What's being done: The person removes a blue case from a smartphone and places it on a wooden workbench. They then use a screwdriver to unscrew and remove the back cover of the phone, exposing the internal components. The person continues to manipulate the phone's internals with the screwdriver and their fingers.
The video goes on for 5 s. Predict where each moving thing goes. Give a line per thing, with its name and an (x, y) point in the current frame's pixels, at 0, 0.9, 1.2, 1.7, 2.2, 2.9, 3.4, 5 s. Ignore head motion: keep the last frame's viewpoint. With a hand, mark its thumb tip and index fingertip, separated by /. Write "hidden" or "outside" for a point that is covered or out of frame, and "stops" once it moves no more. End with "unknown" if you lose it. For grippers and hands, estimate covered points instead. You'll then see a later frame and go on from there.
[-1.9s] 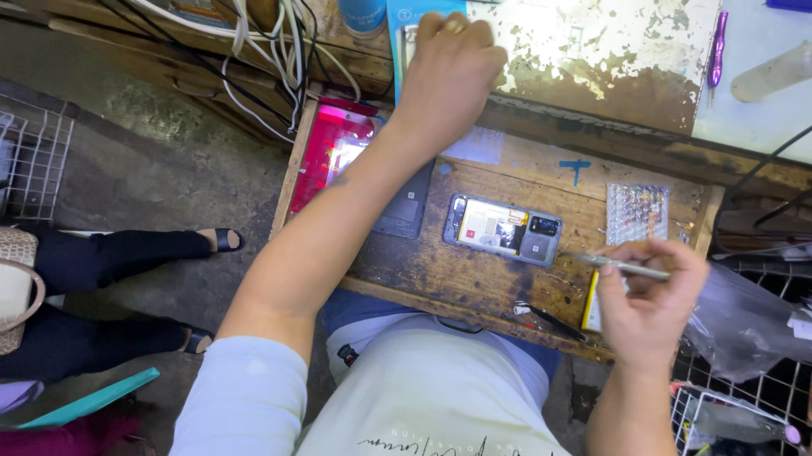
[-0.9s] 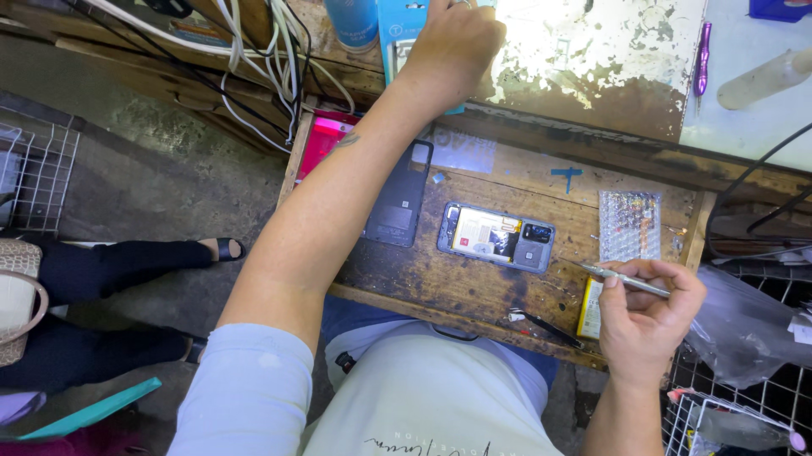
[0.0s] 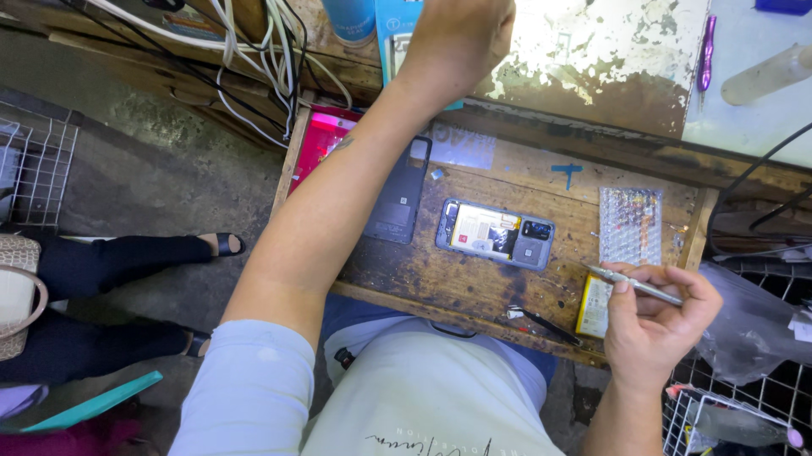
silver precision screwdriver: (631, 284) (518, 241) (503, 239) (498, 236) (482, 197) hidden hidden (608, 248)
left hand: (508, 19)/(499, 17) (449, 256)/(455, 235) (446, 248)/(448, 224) (448, 251)/(449, 231) (447, 207)/(456, 181) (439, 229)/(446, 202) (442, 258)/(446, 235) (487, 72)/(488, 78)
right hand: (619, 283)/(668, 279) (513, 248)/(560, 213) (502, 246)/(542, 211) (494, 244)/(529, 208) (470, 199)/(483, 178) (456, 201)/(473, 201) (457, 187)/(472, 190) (601, 246)/(619, 246)

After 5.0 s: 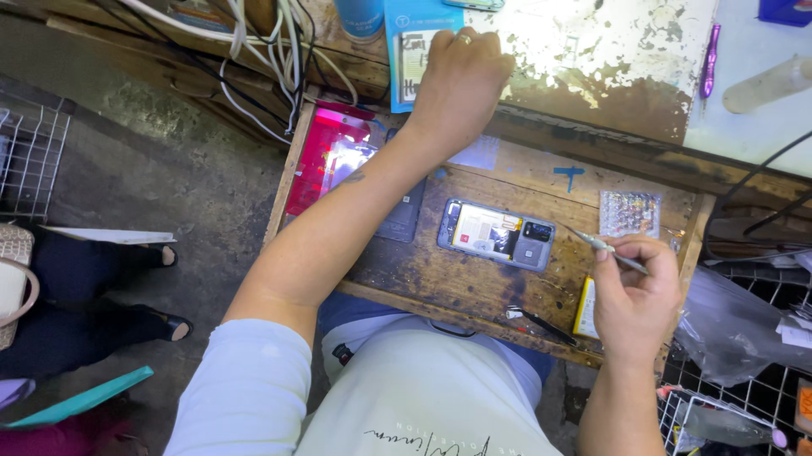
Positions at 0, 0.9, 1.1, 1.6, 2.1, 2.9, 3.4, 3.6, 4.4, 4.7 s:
silver precision screwdriver: (609, 251) (611, 256) (596, 245) (527, 239) (533, 250) hidden hidden hidden hidden hidden
left hand: (492, 73)/(493, 79) (502, 55)/(494, 51) (475, 184)/(470, 182) (458, 239)/(460, 244) (458, 240)/(459, 244) (461, 244)/(458, 244) (461, 244)/(456, 245) (459, 246)/(455, 246) (431, 251)/(429, 252) (429, 245)/(431, 248)
right hand: (602, 249)/(620, 249) (604, 254)/(643, 261) (583, 248)/(634, 244) (520, 246)/(567, 222) (518, 245)/(541, 223) (468, 254)/(470, 247) (468, 249)/(471, 247) (466, 247)/(471, 247) (465, 331)/(461, 322) (512, 297)/(511, 294)

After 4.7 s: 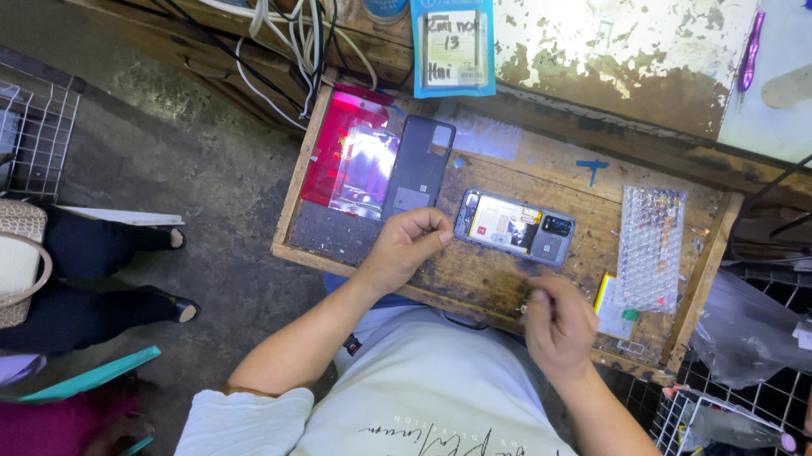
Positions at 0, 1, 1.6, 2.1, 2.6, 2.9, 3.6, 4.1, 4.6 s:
silver precision screwdriver: hidden (531, 257) (517, 235) (499, 199) (497, 199) (484, 200) hidden hidden hidden
left hand: (448, 236)/(449, 239) (464, 241)/(472, 249) (465, 236)/(463, 232) (451, 217)/(469, 201) (448, 217)/(467, 200) (446, 216)/(462, 197) (462, 267)/(466, 228) (461, 267)/(466, 230) (460, 261)/(465, 230)
right hand: (531, 292)/(530, 289) (517, 263)/(572, 248) (500, 244)/(537, 218) (484, 204)/(507, 181) (482, 205)/(503, 184) (475, 207)/(484, 188) (470, 202)/(483, 199) (474, 202)/(482, 194) (489, 213)/(481, 195)

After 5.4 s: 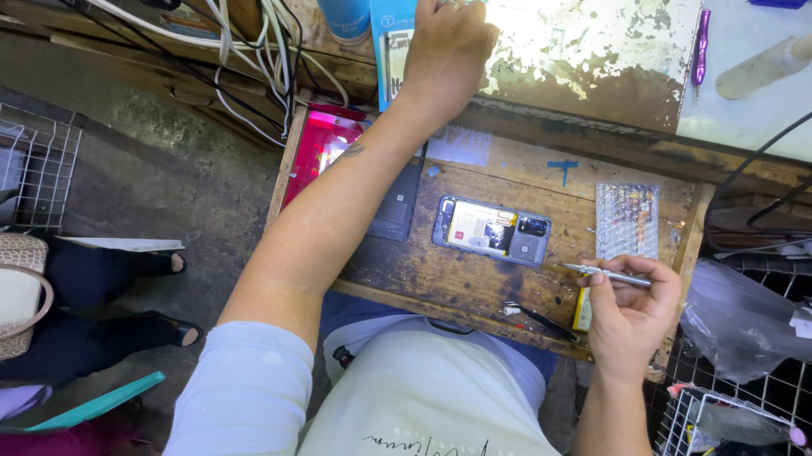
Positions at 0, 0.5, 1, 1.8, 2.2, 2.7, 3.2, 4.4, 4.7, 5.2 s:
silver precision screwdriver: (606, 274) (570, 261) (505, 241) (498, 245) (479, 230) (461, 221) hidden hidden hidden (532, 244)
left hand: (472, 45)/(474, 53) (458, 152)/(451, 152) (437, 236)/(446, 241) (438, 237)/(446, 243) (434, 229)/(436, 231) (421, 235)/(437, 222) (414, 241)/(433, 219) (424, 259)/(429, 237) (425, 259)/(430, 238) (437, 221)/(426, 219)
right hand: (598, 273)/(632, 266) (567, 259)/(600, 242) (493, 246)/(536, 225) (487, 249)/(523, 227) (467, 240)/(494, 211) (450, 226)/(460, 207) (441, 232)/(442, 218) (436, 227)/(442, 220) (440, 227)/(443, 219) (519, 240)/(529, 235)

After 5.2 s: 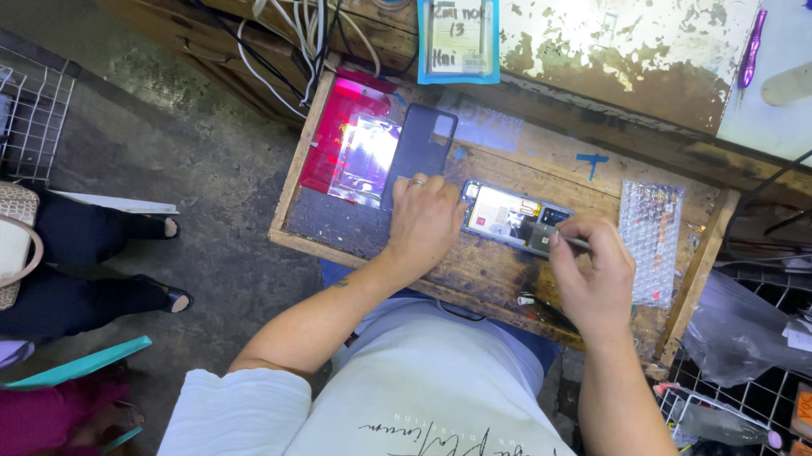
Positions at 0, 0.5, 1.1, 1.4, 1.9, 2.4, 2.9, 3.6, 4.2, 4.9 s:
silver precision screwdriver: (568, 239) (527, 255) (477, 279) (485, 269) (482, 275) stops
left hand: (464, 208)/(453, 205) (460, 207)/(452, 204) (444, 205)/(434, 201) (431, 249)/(420, 252) (454, 214)/(457, 212) (456, 219)/(460, 207) (454, 220)/(461, 208) (455, 219)/(461, 207) (452, 222)/(459, 204) (462, 208)/(453, 204)
right hand: (554, 234)/(565, 230) (515, 252)/(525, 243) (476, 265)/(471, 205) (482, 262)/(473, 206) stops

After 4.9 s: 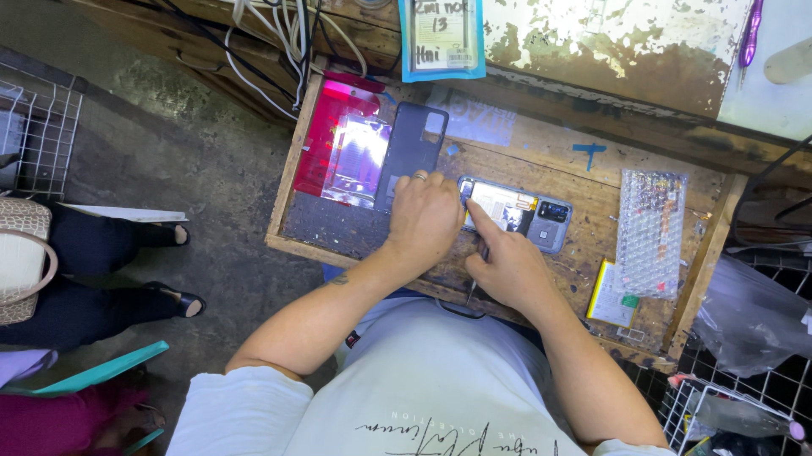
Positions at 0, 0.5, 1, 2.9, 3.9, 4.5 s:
silver precision screwdriver: (478, 274) (478, 274) (479, 274) (554, 261) (524, 233) (486, 227)
left hand: (458, 204)/(448, 200) (454, 204)/(447, 197) (435, 244)/(424, 247) outside (452, 251)/(453, 221) (423, 248)/(424, 226)
right hand: (477, 260)/(473, 198) (477, 261)/(473, 199) (479, 260)/(473, 198) (547, 262)/(583, 224) (518, 237)/(560, 207) (475, 231)/(499, 212)

